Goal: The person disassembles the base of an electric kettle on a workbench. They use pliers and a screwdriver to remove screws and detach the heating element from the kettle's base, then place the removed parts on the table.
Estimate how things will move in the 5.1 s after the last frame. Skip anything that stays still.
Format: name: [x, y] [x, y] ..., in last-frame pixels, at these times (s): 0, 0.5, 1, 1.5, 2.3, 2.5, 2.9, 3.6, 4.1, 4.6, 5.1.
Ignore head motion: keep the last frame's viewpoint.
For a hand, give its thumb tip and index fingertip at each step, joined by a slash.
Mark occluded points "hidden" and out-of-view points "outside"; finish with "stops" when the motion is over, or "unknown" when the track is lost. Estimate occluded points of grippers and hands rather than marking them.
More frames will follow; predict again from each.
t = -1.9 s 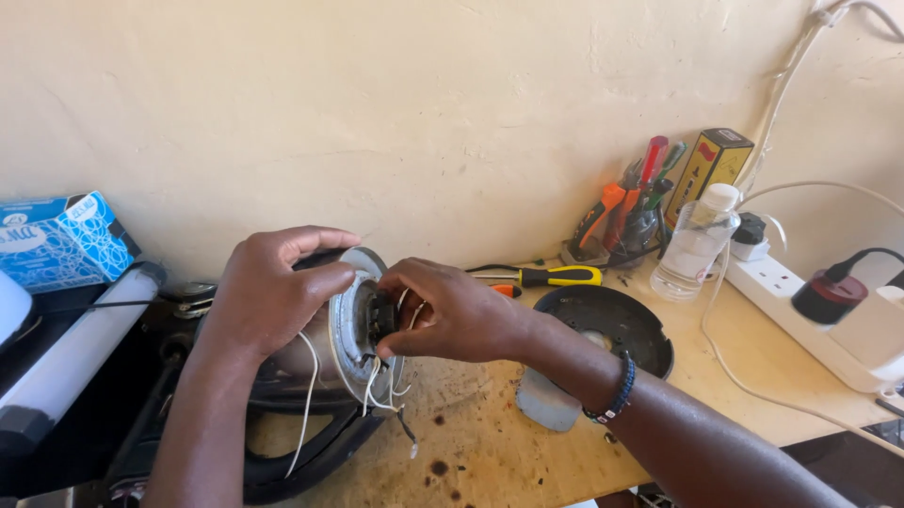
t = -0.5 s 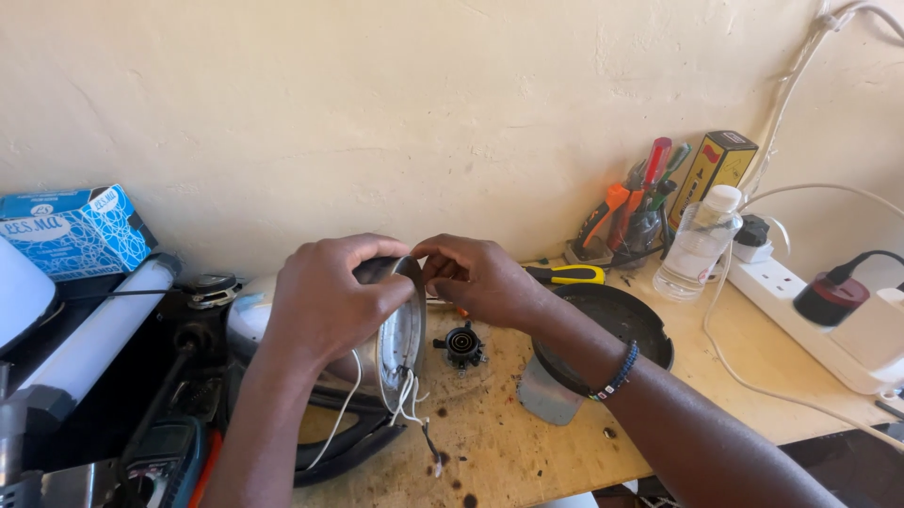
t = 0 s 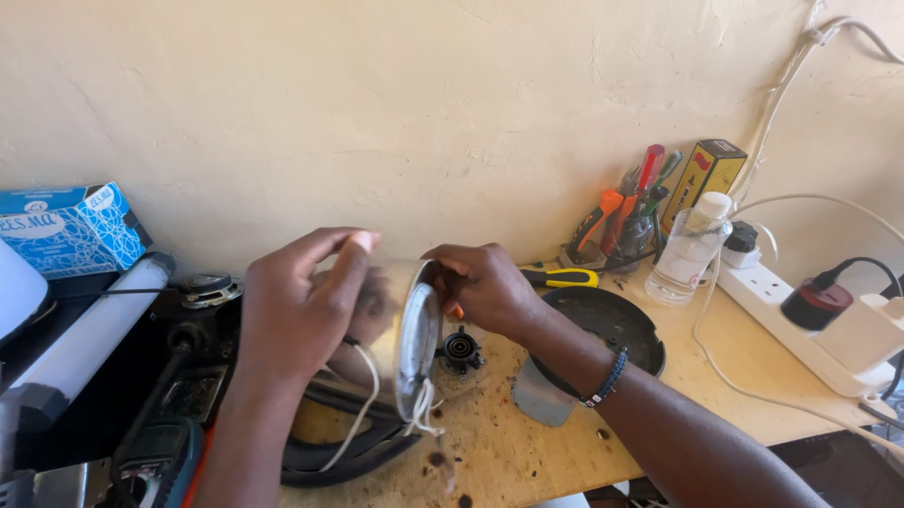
stainless steel kettle with black handle: [367, 346] [393, 305] [502, 300] [547, 347] [563, 411] [571, 429] [575, 443] [669, 498] hidden hidden hidden
left hand: [365, 241]/[382, 230] [216, 259]/[294, 251] [323, 267]/[403, 247] [390, 309]/[429, 272] [431, 335]/[425, 393] [455, 360]/[456, 412] [462, 366]/[429, 421] [572, 466]/[598, 504] unknown
right hand: [449, 274]/[423, 270] [456, 254]/[470, 236] [548, 275]/[547, 254] [580, 279]/[564, 261] [566, 305]/[555, 300] [572, 303]/[548, 318] [574, 299]/[540, 294] [495, 233]/[485, 235] [457, 241]/[443, 241] [423, 260]/[414, 258] [429, 235]/[421, 239]

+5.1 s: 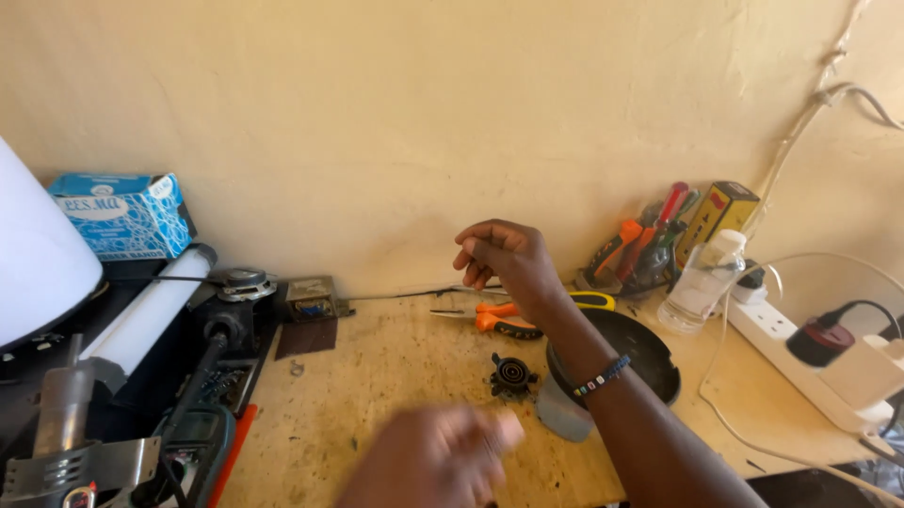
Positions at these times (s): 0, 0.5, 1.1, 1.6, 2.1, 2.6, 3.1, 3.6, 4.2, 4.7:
small round black kettle thermostat connector: [513, 375] [513, 375] [513, 375] [513, 375] [460, 286] [457, 250] [456, 265] [449, 258] stops
left hand: [519, 417]/[504, 474] [404, 253]/[414, 265] [407, 265]/[410, 272] [416, 284]/[417, 277] [429, 273]/[434, 271] [440, 261]/[441, 245] [453, 285]/[443, 263] [456, 286]/[435, 262] [457, 292]/[432, 265] [451, 284]/[430, 260]
right hand: [467, 242]/[458, 246] [474, 234]/[465, 232] [479, 326]/[472, 298] [487, 351]/[485, 326] [473, 289]/[443, 264] [474, 266]/[460, 228] [475, 276]/[451, 246] [474, 266]/[456, 238] [475, 263]/[457, 239] [471, 259]/[459, 234]

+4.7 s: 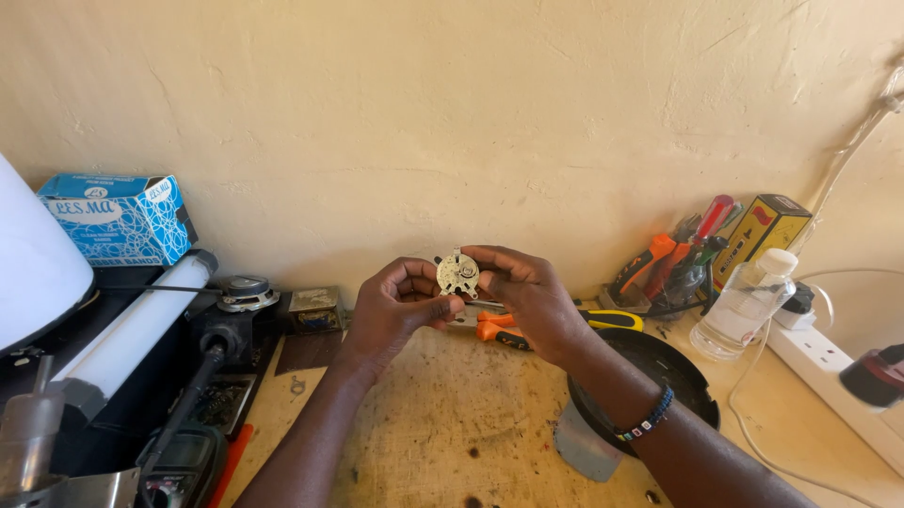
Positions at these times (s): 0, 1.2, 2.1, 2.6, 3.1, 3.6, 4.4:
small round black kettle thermostat connector: [458, 274] [444, 288] [454, 295] [482, 303] [468, 298] stops
left hand: [461, 304]/[438, 278] [427, 264]/[466, 285] [446, 289]/[452, 271] [479, 298]/[483, 287] [469, 292]/[471, 280] stops
right hand: [483, 276]/[470, 250] [459, 276]/[451, 265] [460, 300]/[449, 266] [549, 293]/[541, 284] [609, 340]/[624, 335] [605, 346]/[605, 357] [597, 335]/[591, 327]

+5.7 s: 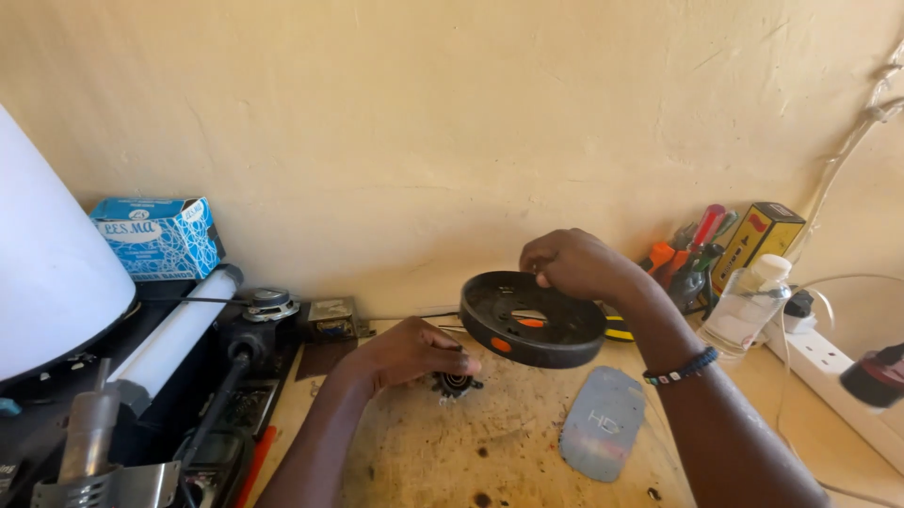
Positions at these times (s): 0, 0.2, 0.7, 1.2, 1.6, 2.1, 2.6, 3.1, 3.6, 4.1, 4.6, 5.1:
small round black kettle thermostat connector: [455, 380] [448, 376] [416, 351] [412, 335] [453, 310] [661, 357] [760, 377] [752, 357] [754, 358] [754, 358] [754, 358] hidden
round black plastic kettle bottom cover: [533, 319] [532, 350] [508, 426] [496, 425] stops
left hand: [471, 364]/[471, 355] [465, 362]/[460, 346] [423, 327]/[420, 333] [405, 317]/[408, 335] [434, 302]/[439, 298] [438, 300]/[440, 299] [442, 298]/[444, 299] [443, 298]/[444, 298] [443, 296]/[448, 307] [437, 305]/[444, 306] [426, 304]/[436, 299] [422, 299]/[427, 296]
right hand: [534, 279]/[514, 273] [519, 301]/[497, 295] [489, 358]/[471, 357] [416, 342]/[404, 322] [455, 326]/[455, 304] [657, 364]/[652, 346] [741, 368]/[750, 355] [741, 352]/[746, 356] [649, 298]/[634, 307] [469, 325]/[462, 333] [464, 305]/[449, 313] [328, 260]/[319, 254]

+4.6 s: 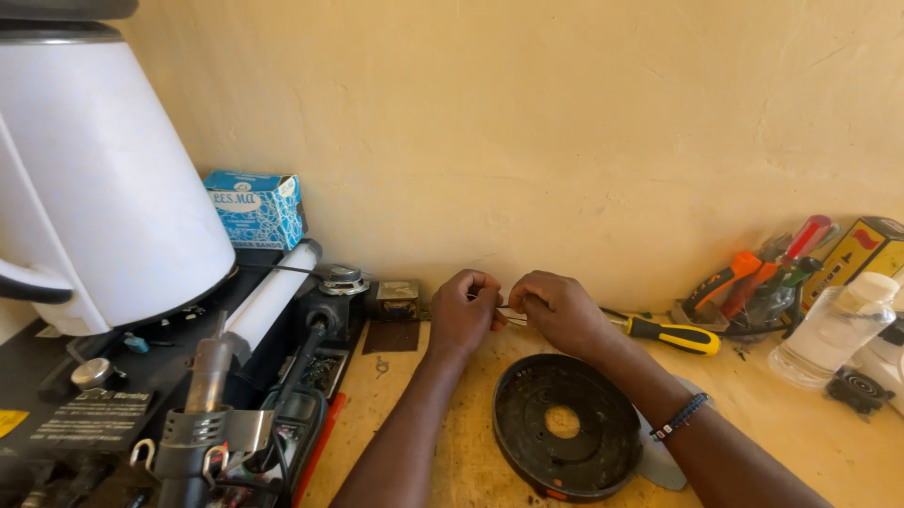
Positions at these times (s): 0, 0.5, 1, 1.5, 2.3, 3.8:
black kettle power base with cord: [64, 7] [64, 7] [64, 7] [64, 7] outside [472, 337]
left hand: [493, 295]/[502, 290] [490, 289]/[494, 287] [487, 286]/[494, 282] [487, 290]/[492, 290] [481, 279]/[485, 276] [480, 291]/[484, 266]
right hand: [529, 299]/[513, 306] [411, 243]/[401, 237] [250, 94]/[255, 66] [136, 102]/[148, 18] outside/[262, 13] [214, 248]/[183, 217]

